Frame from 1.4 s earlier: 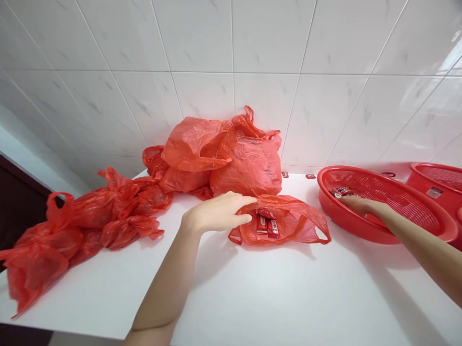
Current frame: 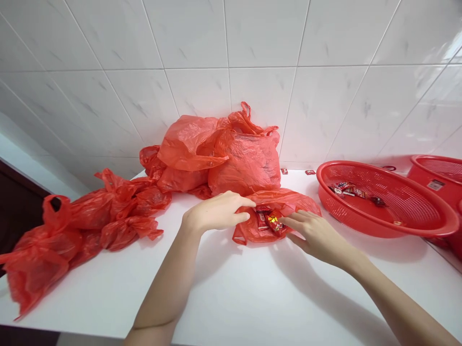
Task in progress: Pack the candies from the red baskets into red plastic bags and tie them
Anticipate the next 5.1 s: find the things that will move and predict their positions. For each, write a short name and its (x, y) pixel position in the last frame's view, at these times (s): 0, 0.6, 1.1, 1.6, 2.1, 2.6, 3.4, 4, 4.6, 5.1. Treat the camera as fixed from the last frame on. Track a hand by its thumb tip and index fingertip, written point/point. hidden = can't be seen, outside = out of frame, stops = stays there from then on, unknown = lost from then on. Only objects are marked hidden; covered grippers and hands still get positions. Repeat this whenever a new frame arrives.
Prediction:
red plastic bag: (276, 217) (276, 211) (275, 201) (272, 236) (267, 244) (245, 244) (273, 208) (275, 211) (284, 204) (294, 196)
left hand: (246, 215)/(256, 206) (247, 223)/(255, 194) (239, 201)/(257, 184) (225, 174)/(229, 162) (295, 208)/(293, 169) (266, 173)/(276, 163) (220, 181)/(229, 179) (232, 174)/(220, 183) (265, 223)/(261, 207) (263, 226)/(246, 223)
right hand: (290, 230)/(279, 227) (308, 222)/(303, 208) (324, 186)/(319, 177) (328, 170)/(328, 160) (294, 215)/(285, 181) unknown

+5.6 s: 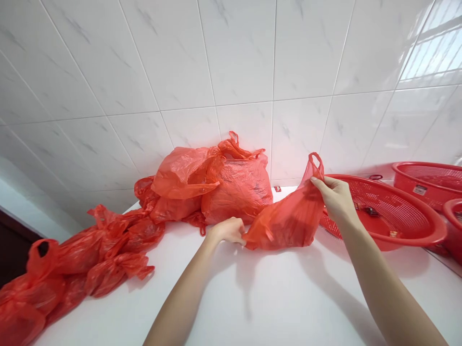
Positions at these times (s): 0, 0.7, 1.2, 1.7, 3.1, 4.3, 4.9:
red plastic bag: (287, 221) (287, 220) (295, 219) (262, 226) (259, 257) stops
left hand: (245, 245)/(243, 242) (309, 273)/(325, 248) (282, 216)/(285, 219) (227, 182)/(231, 182) (264, 205)/(259, 217) (259, 210)/(262, 217) (242, 206)/(242, 204)
right hand: (308, 177)/(307, 186) (301, 179)/(302, 187) (302, 178)/(302, 186) (293, 183)/(281, 190) (268, 221)/(258, 220) (267, 222)/(260, 227) (288, 267)/(291, 289)

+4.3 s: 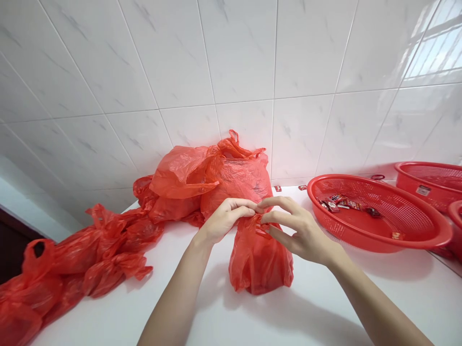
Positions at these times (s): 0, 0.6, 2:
red plastic bag: (260, 258) (258, 258) (251, 284)
left hand: (259, 211)/(263, 218) (242, 206)/(242, 204) (236, 189)/(234, 182)
right hand: (268, 224)/(260, 229) (288, 271)/(292, 293) (239, 247)/(255, 257)

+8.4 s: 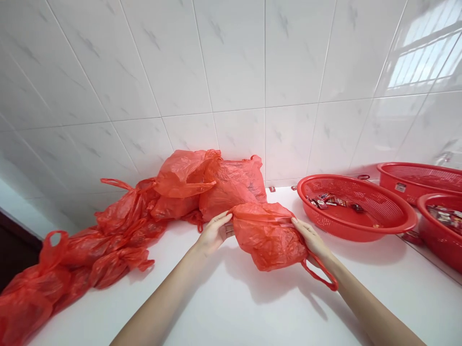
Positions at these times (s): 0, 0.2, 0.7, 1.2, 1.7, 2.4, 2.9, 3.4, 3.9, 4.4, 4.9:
red plastic bag: (269, 235) (268, 236) (257, 246) (255, 234) (257, 244) (244, 251) (257, 235) (262, 241) (260, 239) (258, 249) (262, 254)
left hand: (235, 214)/(239, 213) (231, 216)/(234, 212) (223, 220)/(230, 207) (276, 273)/(282, 273) (239, 232)/(227, 210) (221, 227)/(228, 220) (244, 247)/(254, 240) (240, 237)/(252, 234) (245, 239)/(246, 242) (242, 249)/(236, 259) (249, 253)/(245, 257)
right hand: (290, 217)/(278, 224) (300, 216)/(291, 232) (277, 258)/(269, 258) (278, 255)/(264, 222) (284, 250)/(262, 232) (268, 273)/(247, 261) (283, 245)/(275, 235) (284, 245)/(277, 232) (285, 244)/(268, 221) (285, 242)/(266, 237) (283, 249)/(272, 244)

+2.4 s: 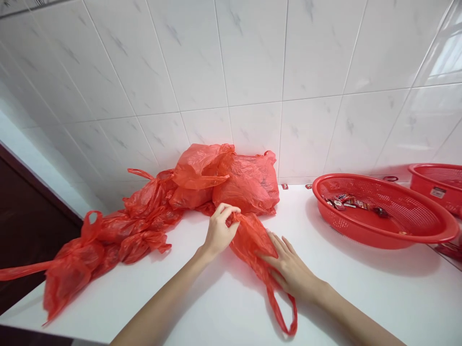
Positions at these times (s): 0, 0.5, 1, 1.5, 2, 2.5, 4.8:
red plastic bag: (254, 244) (268, 230) (274, 236) (271, 234) (268, 244) (272, 249) (275, 245)
left hand: (233, 219)/(240, 213) (256, 240)/(266, 234) (252, 230)/(263, 228) (256, 233)/(257, 236) (252, 242)/(246, 252) (259, 247)/(254, 251) (235, 229)/(239, 231)
right hand: (277, 268)/(257, 255) (295, 242)/(287, 232) (296, 242)/(288, 229) (297, 242)/(280, 217) (296, 240)/(277, 233) (294, 246)/(282, 241) unknown

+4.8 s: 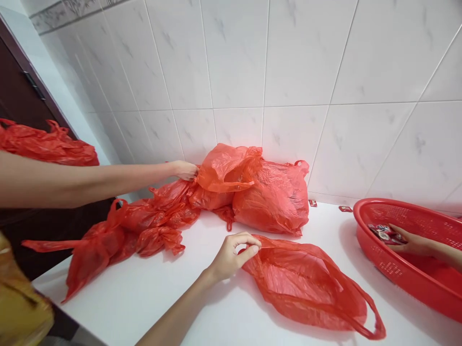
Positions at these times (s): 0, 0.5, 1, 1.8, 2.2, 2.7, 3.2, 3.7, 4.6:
red plastic bag: (307, 283) (305, 281) (307, 281) (302, 279) (311, 289) (307, 289) (306, 284) (304, 283) (305, 265)
handful of red wrapped candies: hidden hidden (373, 225) (396, 204) (304, 256) (294, 283) (286, 281) (284, 277) (300, 268)
left hand: (258, 247)/(261, 250) (257, 248)/(262, 250) (258, 251)/(262, 253) (263, 260)/(265, 242) (262, 259)/(269, 241) (256, 254)/(266, 238) (261, 257)/(269, 240) (261, 256)/(269, 240) (251, 214)/(256, 216)

